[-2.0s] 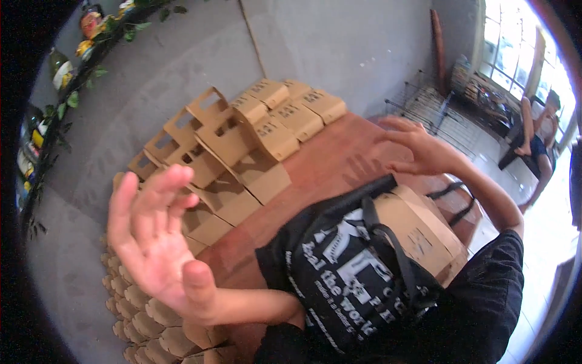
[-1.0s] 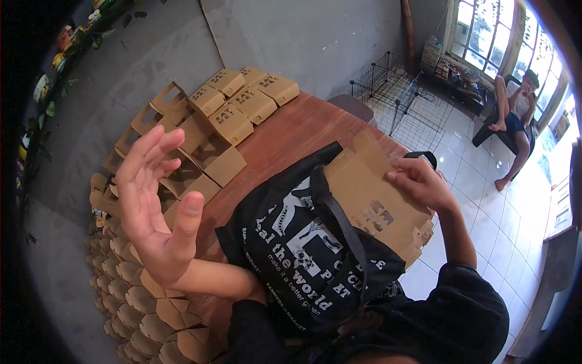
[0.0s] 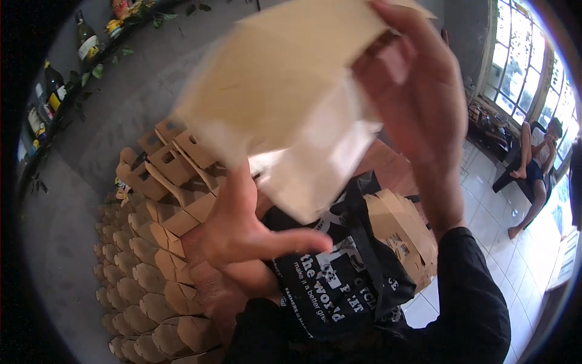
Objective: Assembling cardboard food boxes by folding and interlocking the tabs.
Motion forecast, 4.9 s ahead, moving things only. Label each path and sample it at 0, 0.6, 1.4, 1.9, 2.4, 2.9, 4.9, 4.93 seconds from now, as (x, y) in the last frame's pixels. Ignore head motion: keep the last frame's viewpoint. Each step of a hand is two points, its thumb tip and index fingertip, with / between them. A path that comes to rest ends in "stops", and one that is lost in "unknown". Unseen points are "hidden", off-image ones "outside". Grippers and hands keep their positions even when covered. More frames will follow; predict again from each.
brown cardboard food box: (286, 109) (244, 120) (259, 110) (290, 94) (279, 139) (272, 141) (230, 90) (232, 90)
left hand: (315, 242)/(256, 116) (189, 154)/(170, 132) (228, 156)/(181, 112) (227, 146)/(207, 132) (272, 147)/(262, 110) (275, 157)/(268, 119) (260, 140)/(247, 94) (262, 141)/(249, 94)
right hand: (351, 51)/(368, 8) (369, 42)/(365, 11) (350, 101)/(357, 79) (322, 74)/(325, 62) (301, 106)/(298, 96) (304, 128)/(299, 118) (281, 145)/(292, 127) (281, 144)/(293, 124)

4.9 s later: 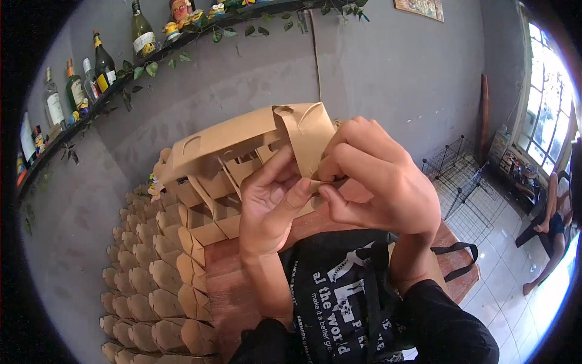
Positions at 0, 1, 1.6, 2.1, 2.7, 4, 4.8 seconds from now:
brown cardboard food box: (286, 135) (253, 137) (261, 135) (260, 140) (259, 127) (339, 163) (331, 207)
left hand: (306, 185)/(299, 138) (294, 173)/(282, 126) (293, 169)/(290, 127) (296, 173)/(284, 125) (267, 206)/(253, 144) (161, 180)/(167, 156) (332, 192)/(320, 146)
right hand: (323, 192)/(337, 176) (324, 166)/(333, 156) (324, 163)/(326, 151) (318, 163)/(326, 147) (368, 79)/(349, 79) (387, 96)/(400, 81) (339, 134)/(342, 121)

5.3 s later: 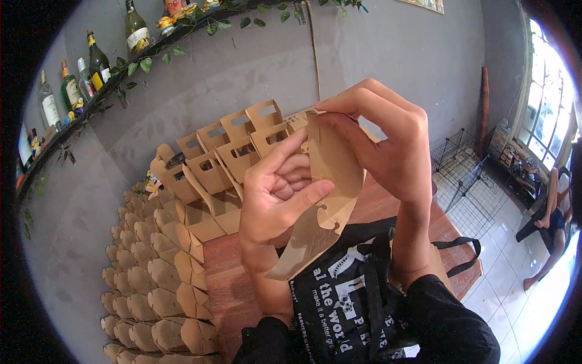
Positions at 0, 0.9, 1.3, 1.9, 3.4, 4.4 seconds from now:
brown cardboard food box: (329, 198) (322, 211) (326, 208) (327, 217) (327, 230) (322, 208)
left hand: (328, 185)/(305, 125) (320, 195)/(297, 135) (318, 193)/(297, 131) (325, 205)/(311, 144) (330, 215)/(327, 157) (322, 187)/(304, 135)
right hand: (330, 121)/(328, 110) (330, 165)/(322, 149) (330, 156)/(340, 143) (344, 170)/(338, 159) (355, 191)/(352, 180) (334, 153)/(343, 143)

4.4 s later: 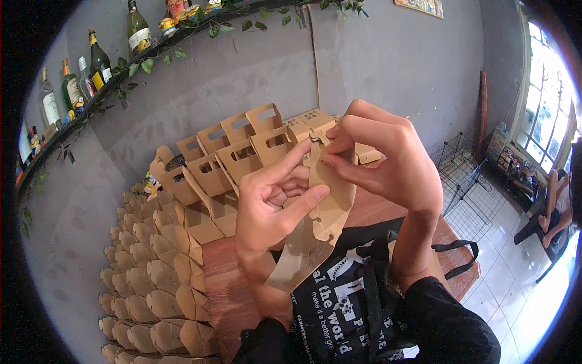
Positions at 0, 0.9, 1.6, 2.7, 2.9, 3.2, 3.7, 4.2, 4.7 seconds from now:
brown cardboard food box: (324, 211) (287, 158) (281, 142) (291, 110) (309, 103) (320, 111) (317, 91) (281, 123) (295, 152)
left hand: (323, 190)/(306, 139) (290, 156)/(260, 118) (295, 164)/(249, 111) (311, 161)/(279, 117) (310, 164)/(304, 141) (306, 169)/(317, 159) (269, 145)/(248, 124) (234, 144)/(215, 126) (242, 146)/(238, 136)
right hand: (336, 157)/(345, 147) (323, 181)/(311, 165) (312, 162)/(321, 151) (326, 152)/(328, 102) (382, 95)/(367, 56) (395, 67)/(390, 57) (398, 69)/(393, 58) (373, 126)/(366, 73) (354, 96)/(346, 93)

